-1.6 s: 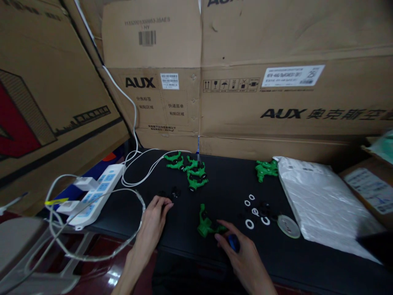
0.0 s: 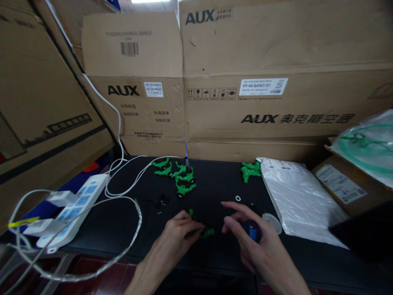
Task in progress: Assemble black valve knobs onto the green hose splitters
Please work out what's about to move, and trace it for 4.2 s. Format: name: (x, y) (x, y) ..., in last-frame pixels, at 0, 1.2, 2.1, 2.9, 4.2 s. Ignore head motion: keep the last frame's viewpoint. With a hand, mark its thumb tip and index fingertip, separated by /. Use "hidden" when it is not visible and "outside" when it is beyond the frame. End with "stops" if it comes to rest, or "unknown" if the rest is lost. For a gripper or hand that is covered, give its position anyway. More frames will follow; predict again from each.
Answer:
blue-handled screwdriver: (251, 231) (247, 222) (241, 203) (238, 206) (211, 190)
left hand: (199, 230)/(207, 228) (200, 241)/(204, 242) (202, 235)/(205, 230) (202, 235)/(204, 233) (201, 233)/(202, 232)
right hand: (226, 215)/(221, 205) (220, 208)/(214, 197) (229, 174)/(222, 179) (221, 182)/(215, 188) (205, 178)/(205, 180)

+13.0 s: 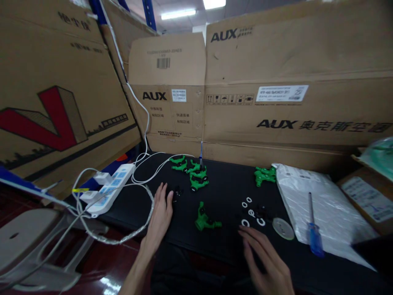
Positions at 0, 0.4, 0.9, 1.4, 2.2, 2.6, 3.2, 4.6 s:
green hose splitter: (204, 220) (204, 220) (205, 221) (212, 220) (220, 214) stops
left hand: (172, 194)/(169, 185) (182, 192)/(185, 189) (210, 223)/(211, 210) (219, 227)/(221, 219) (225, 221)/(233, 210) (230, 220)/(230, 214) (229, 219)/(226, 220) (211, 210)/(216, 209)
right hand: (245, 245)/(239, 234) (243, 231)/(237, 224) (243, 215)/(237, 215) (245, 210)/(240, 209) (230, 214)/(230, 212) (229, 216)/(228, 212) (228, 218)/(226, 211) (221, 218)/(220, 212)

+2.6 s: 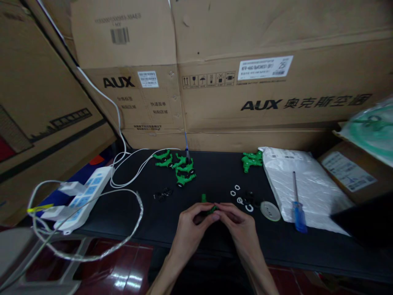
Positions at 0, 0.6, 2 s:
left hand: (217, 215)/(217, 209) (215, 215)/(213, 216) (196, 208)/(202, 206)
right hand: (216, 212)/(214, 207) (214, 214)/(212, 207) (207, 215)/(207, 207)

